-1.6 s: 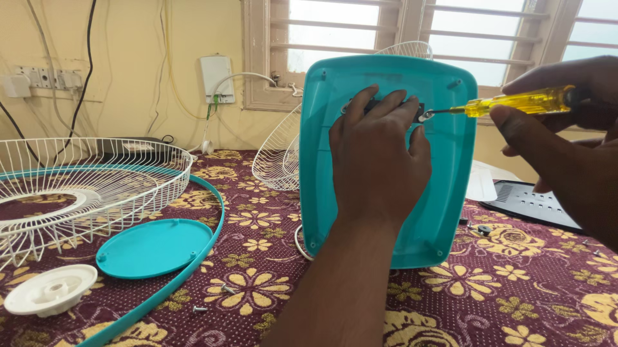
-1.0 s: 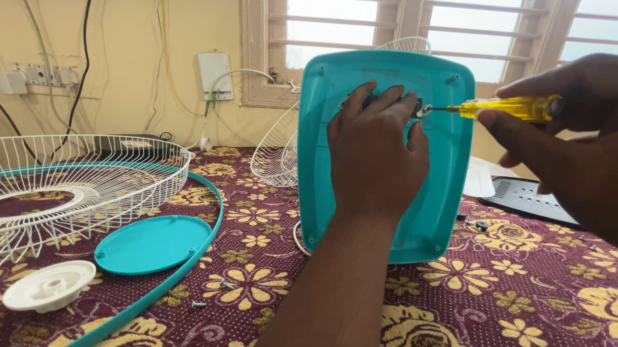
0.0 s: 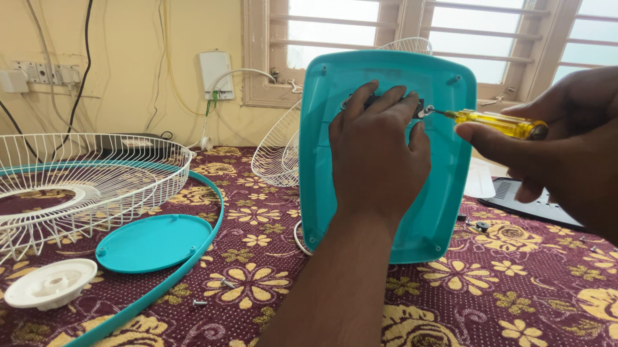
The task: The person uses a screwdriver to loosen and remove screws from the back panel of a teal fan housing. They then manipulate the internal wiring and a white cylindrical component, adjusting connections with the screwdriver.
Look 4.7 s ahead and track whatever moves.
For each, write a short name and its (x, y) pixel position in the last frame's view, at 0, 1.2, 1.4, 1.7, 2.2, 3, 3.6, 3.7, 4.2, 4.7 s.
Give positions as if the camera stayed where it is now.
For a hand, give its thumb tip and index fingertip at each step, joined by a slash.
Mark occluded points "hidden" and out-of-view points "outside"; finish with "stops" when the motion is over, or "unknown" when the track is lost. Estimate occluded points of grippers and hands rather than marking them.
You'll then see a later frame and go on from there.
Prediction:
yellow-handled screwdriver: (491, 120) (503, 109) (502, 107) (487, 99) (487, 102) (495, 98) stops
left hand: (419, 128)/(415, 97) (473, 131)/(466, 93) (470, 120)/(464, 94) (459, 114)/(458, 87) (454, 118)/(461, 88) (418, 115)/(400, 90) (415, 121)/(387, 94) (414, 119)/(386, 96) stops
right hand: (472, 136)/(507, 126) (481, 119)/(518, 106) (480, 128)/(509, 105) (489, 124)/(506, 100) (491, 120)/(503, 94) (503, 121)/(515, 124) (501, 119)/(512, 106) (499, 120)/(510, 107) (500, 121)/(516, 120) (500, 118)/(518, 118)

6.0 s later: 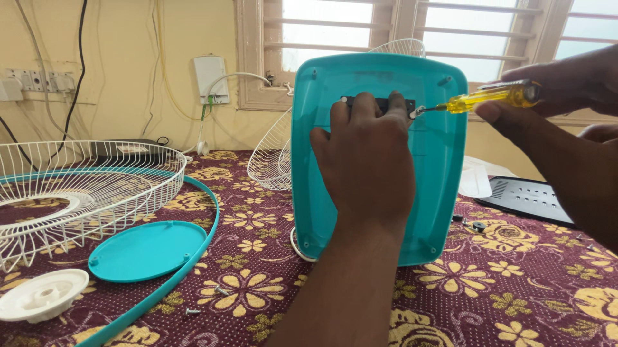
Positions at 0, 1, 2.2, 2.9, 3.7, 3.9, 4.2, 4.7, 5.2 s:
yellow-handled screwdriver: (483, 99) (472, 114) (487, 95) (483, 102) (482, 115) (470, 117) (475, 117) (484, 114) (480, 119)
right hand: (483, 124)/(506, 115) (479, 120)/(509, 101) (498, 129)/(494, 93) (477, 121)/(510, 123) (488, 134)/(538, 151) (483, 117)/(533, 150) (484, 115)/(521, 137) (475, 129)/(498, 101) (483, 133)/(498, 111)

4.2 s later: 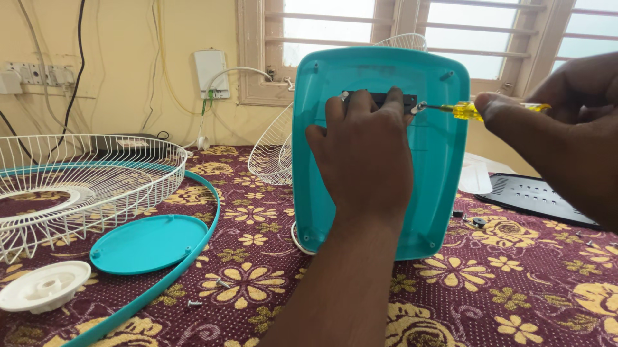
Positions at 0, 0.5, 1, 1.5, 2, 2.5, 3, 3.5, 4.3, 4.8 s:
yellow-handled screwdriver: (477, 111) (486, 107) (482, 113) (480, 109) (478, 113) (482, 118) (461, 109) (469, 105) (488, 115) (504, 114)
right hand: (486, 108)/(523, 130) (477, 123)/(500, 95) (485, 126)/(500, 105) (490, 110)/(508, 102) (506, 106)/(528, 101) (500, 111)/(490, 133) (504, 96)/(456, 123) (529, 74)/(457, 111) (483, 96)/(454, 99) (510, 97)/(468, 105)

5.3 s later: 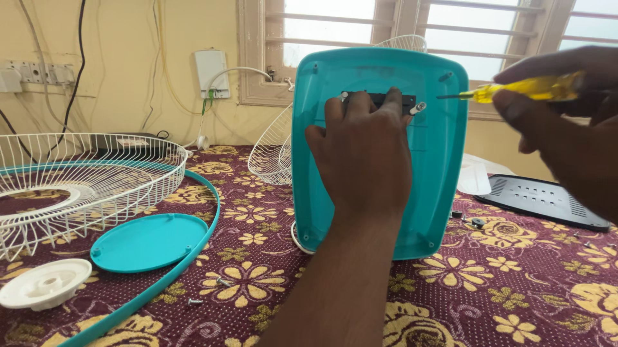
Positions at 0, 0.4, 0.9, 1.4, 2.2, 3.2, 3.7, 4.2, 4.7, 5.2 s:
yellow-handled screwdriver: (512, 92) (495, 104) (495, 100) (493, 100) (488, 89) (488, 96) (488, 99) (477, 102) (481, 98) (486, 88)
right hand: (501, 100)/(510, 79) (481, 114)/(483, 93) (484, 105)/(484, 91) (476, 103)/(479, 97) (466, 92)/(486, 104) (480, 103)/(484, 83) (475, 108)/(481, 98) (461, 107)/(481, 111) (461, 100)/(485, 104) (467, 88)/(486, 74)

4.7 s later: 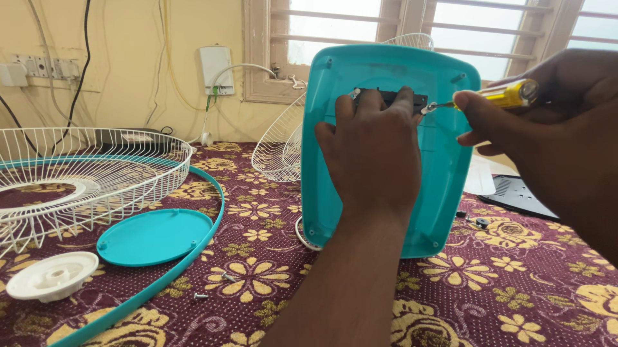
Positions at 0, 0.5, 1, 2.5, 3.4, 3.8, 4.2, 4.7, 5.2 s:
yellow-handled screwdriver: (490, 97) (494, 87) (499, 88) (504, 86) (503, 98) (501, 98) (501, 98) (502, 90) (504, 101)
right hand: (469, 99)/(493, 103) (476, 87)/(495, 73) (477, 77)/(504, 83) (476, 83)/(492, 95) (485, 104)/(496, 85) (479, 107)/(490, 90) (481, 100)/(494, 89) (477, 99)/(484, 87) (489, 93)/(496, 90)

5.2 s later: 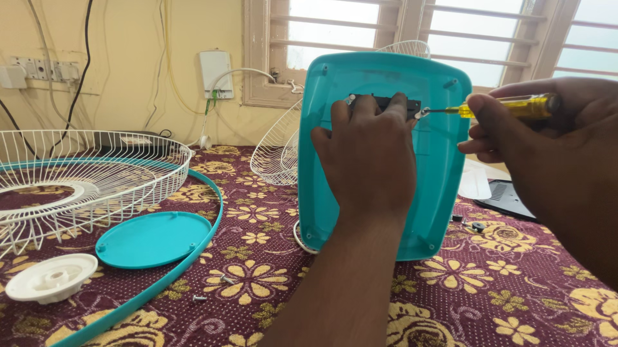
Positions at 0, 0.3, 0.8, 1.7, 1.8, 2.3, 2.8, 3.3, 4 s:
yellow-handled screwdriver: (496, 108) (497, 105) (515, 99) (493, 107) (492, 110) (495, 105) (496, 109) (505, 100) (499, 221)
right hand: (482, 101)/(490, 98) (485, 96)/(492, 98) (494, 110)/(510, 83) (477, 121)/(474, 101) (477, 124)/(469, 108) (479, 114)/(477, 97) (477, 113)/(479, 99) (495, 82)/(490, 98) (518, 176)/(489, 215)

